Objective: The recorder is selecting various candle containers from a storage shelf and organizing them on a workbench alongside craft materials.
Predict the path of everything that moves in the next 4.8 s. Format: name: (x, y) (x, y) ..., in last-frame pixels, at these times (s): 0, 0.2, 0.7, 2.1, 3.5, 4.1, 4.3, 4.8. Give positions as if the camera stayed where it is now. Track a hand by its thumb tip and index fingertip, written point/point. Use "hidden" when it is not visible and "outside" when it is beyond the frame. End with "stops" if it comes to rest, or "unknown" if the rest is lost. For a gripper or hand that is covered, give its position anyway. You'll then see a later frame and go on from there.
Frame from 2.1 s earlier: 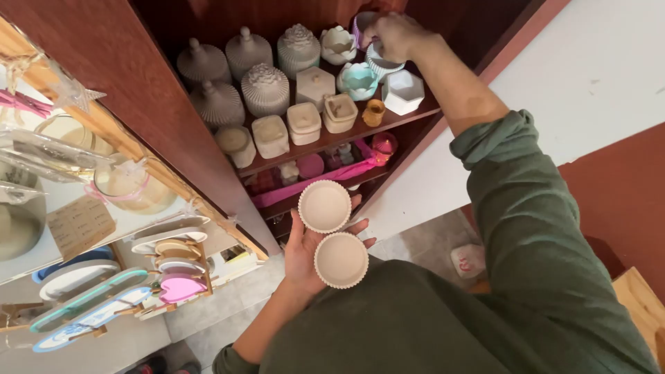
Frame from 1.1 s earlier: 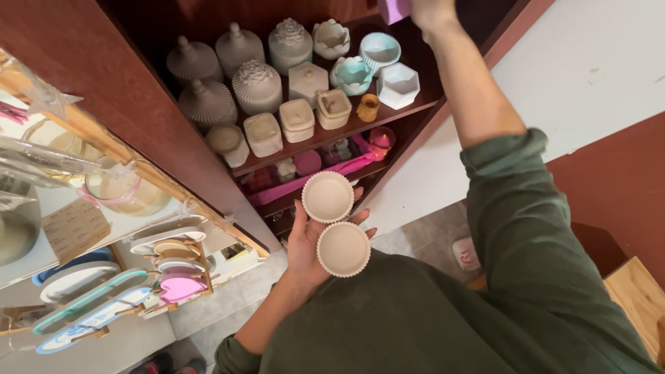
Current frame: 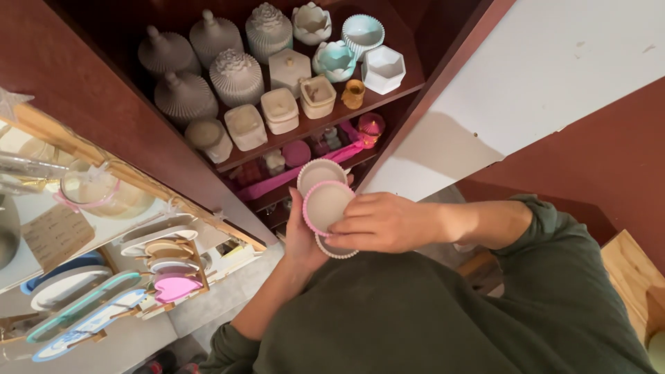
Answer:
white ribbed round container: (320, 175) (329, 183) (329, 183) (332, 179) (340, 179) (468, 288) (496, 371) outside
white ribbed round container: (337, 247) (341, 255) (345, 250) (345, 246) (350, 248) (424, 343) outside outside
pink ribbed round container: (329, 208) (336, 214) (336, 217) (337, 213) (342, 213) (435, 304) (460, 372) outside
white ribbed container with mint interior: (363, 34) (363, 34) hidden hidden outside hidden outside outside
turquoise and white petal bowl: (334, 60) (334, 60) (334, 60) (364, 38) (429, 29) outside outside outside
left hand: (282, 183)/(340, 180) (295, 192)/(345, 191) (301, 194)/(348, 186) (305, 189)/(348, 184) (310, 188)/(354, 185) (436, 269)/(465, 291) (477, 339)/(495, 372) outside
right hand: (340, 242)/(324, 241) (352, 246)/(328, 241) (362, 48)/(360, 27) (371, 32)/(372, 30) (413, 22)/(411, 3) outside outside outside

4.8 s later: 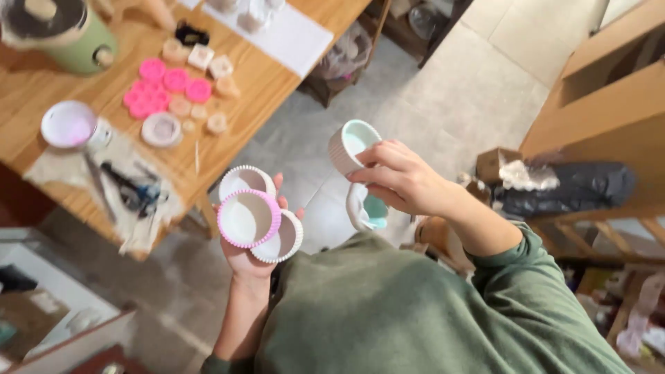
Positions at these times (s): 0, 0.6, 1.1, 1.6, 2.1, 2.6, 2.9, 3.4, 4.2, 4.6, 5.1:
white ribbed round container: (246, 182) (298, 29) outside outside outside outside outside (350, 12) (377, 12) (363, 22) (317, 41)
white ribbed round container: (281, 239) (333, 98) (382, 23) (406, 23) (410, 17) (393, 15) (390, 33) (375, 47) (393, 66) (386, 67) (381, 60)
pink ribbed round container: (248, 218) (311, 57) outside outside outside outside outside outside outside stops
white ribbed container with mint interior: (355, 146) (360, 43) (341, 11) (344, 21) stops
turquoise and white petal bowl: (368, 206) (374, 75) (365, 31) (379, 35) (349, 19) (350, 3) stops
left hand: (216, 206)/(252, 179) (268, 77)/(294, 55) (317, 31)/outside (351, 44)/(351, 17) (354, 34)/(356, 16) (338, 25)/(350, 7) (335, 32)/(350, 19) (332, 56)/(335, 41) (360, 60)/(366, 62) (365, 64)/(369, 67) (393, 70)/(370, 64)
right hand: (366, 186)/(350, 175) (364, 63)/(360, 63) (351, 25)/(351, 25) (366, 30)/(364, 27) (354, 10)/(356, 10) outside outside (390, 2)/outside (388, 39)/(357, 15) (372, 56)/(343, 54) (331, 70)/(297, 56)

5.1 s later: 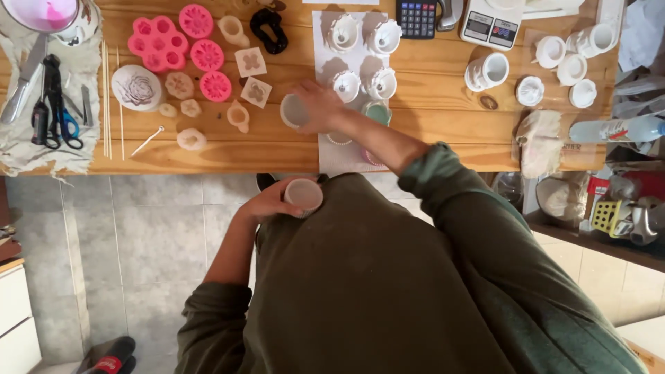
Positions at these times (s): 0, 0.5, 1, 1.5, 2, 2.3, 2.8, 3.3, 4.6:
white ribbed round container: (296, 110) (298, 92) stops
white ribbed round container: (302, 196) (276, 153) (276, 143) (286, 136) (293, 123) stops
pink ribbed round container: (371, 157) (364, 155) (357, 154) (339, 148) (382, 152) (384, 155) (377, 148) (335, 148) (299, 132)
left hand: (304, 213)/(313, 179) (297, 169)/(272, 132) (294, 163)/(268, 126) (297, 157)/(283, 129) (377, 175)/(385, 135) (383, 187)/(397, 146) (344, 183)/(347, 179) (221, 208)/(227, 186) (315, 163)/(310, 157)
right hand: (301, 135)/(289, 91) (337, 148)/(345, 136) (352, 171)/(353, 171) (342, 168)/(343, 161) (400, 172)/(390, 152) (401, 172)/(391, 155) (390, 166)/(385, 159) (339, 160)/(335, 158) outside

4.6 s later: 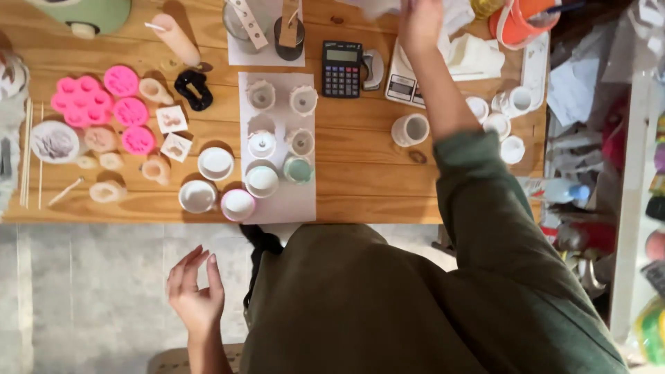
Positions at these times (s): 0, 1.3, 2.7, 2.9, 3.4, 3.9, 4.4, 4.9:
paper towel roll: (382, 7) (209, 294) (183, 269) (168, 268) (127, 282) (137, 309) (163, 284) (328, 227)
white paper towel sheet: hidden hidden (319, 186) (338, 171) (351, 147) (328, 143) (329, 154) (326, 163)
black calculator: (341, 70) (348, 26) (311, 75) stops
left hand: (212, 260)/(206, 254) (226, 311)/(210, 275) (182, 253)/(197, 207) (145, 242)/(159, 216) (100, 272)/(104, 251) (118, 300)/(113, 285) (152, 261)/(137, 262) (329, 245)/(307, 198)
right hand: (407, 7)/outside (325, 65)/(335, 35) (427, 96)/(437, 94) (440, 119)/(446, 122) (345, 128)/(349, 118) (319, 73)/(318, 47) (306, 182)/(312, 151) (318, 240)/(331, 212)

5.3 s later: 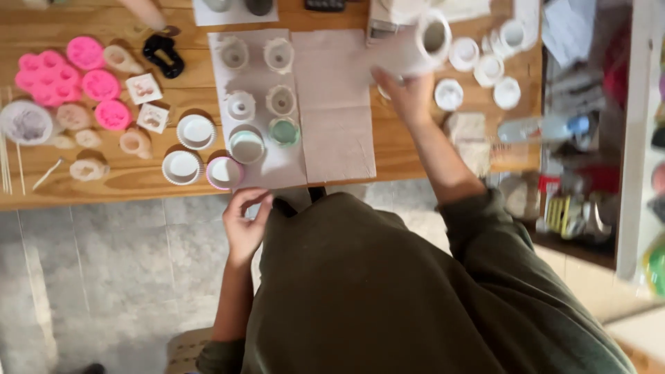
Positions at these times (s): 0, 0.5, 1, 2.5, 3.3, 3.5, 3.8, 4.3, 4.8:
white ribbed round container: (195, 132) (195, 132) (195, 132) (195, 132) (195, 132) (195, 132) (179, 153) (244, 186) (329, 165)
white ribbed round container: (182, 166) (182, 166) (182, 166) (235, 201) (339, 108) (326, 107) stops
paper towel roll: (412, 48) outside outside hidden hidden hidden hidden hidden hidden
left hand: (272, 200)/(264, 193) (209, 273)/(204, 272) (190, 221)/(160, 205) (260, 222)/(220, 187) (235, 220)/(220, 201) (211, 224)/(194, 208) (196, 234)/(182, 222) (198, 225)/(189, 214) (235, 215)/(229, 203)
right hand: (374, 74)/(388, 53) outside (271, 115)/(273, 90) (278, 180)/(282, 143) (323, 122)/(351, 90) (293, 133)/(319, 107) (191, 180)/(172, 140) (237, 209)/(238, 165) (314, 179)/(327, 147)

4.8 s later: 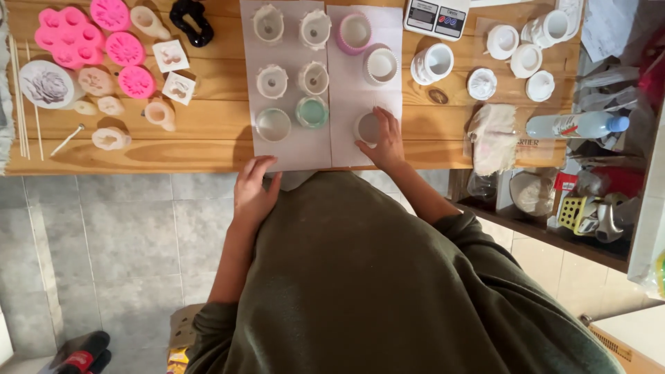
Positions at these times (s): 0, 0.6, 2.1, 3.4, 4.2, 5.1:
white ribbed round container: (380, 64) (380, 64) (380, 64) (370, 59) (296, 72) (296, 72)
turquoise and white petal bowl: (312, 111) (306, 108) (345, 80) stops
white petal container with wick: (313, 78) (313, 78) (306, 74) (255, 173) (286, 163) (391, 22)
left hand: (282, 173)/(278, 160) (278, 186)/(273, 173) (263, 188)/(259, 175) (292, 182)/(258, 161) (303, 183)/(263, 136) (274, 191)/(259, 169)
right hand: (355, 143)/(373, 108) (306, 126)/(311, 119) (300, 94)/(311, 49) (368, 81)/(366, 75) (292, 184)/(285, 131) (375, 37)/(399, 5)

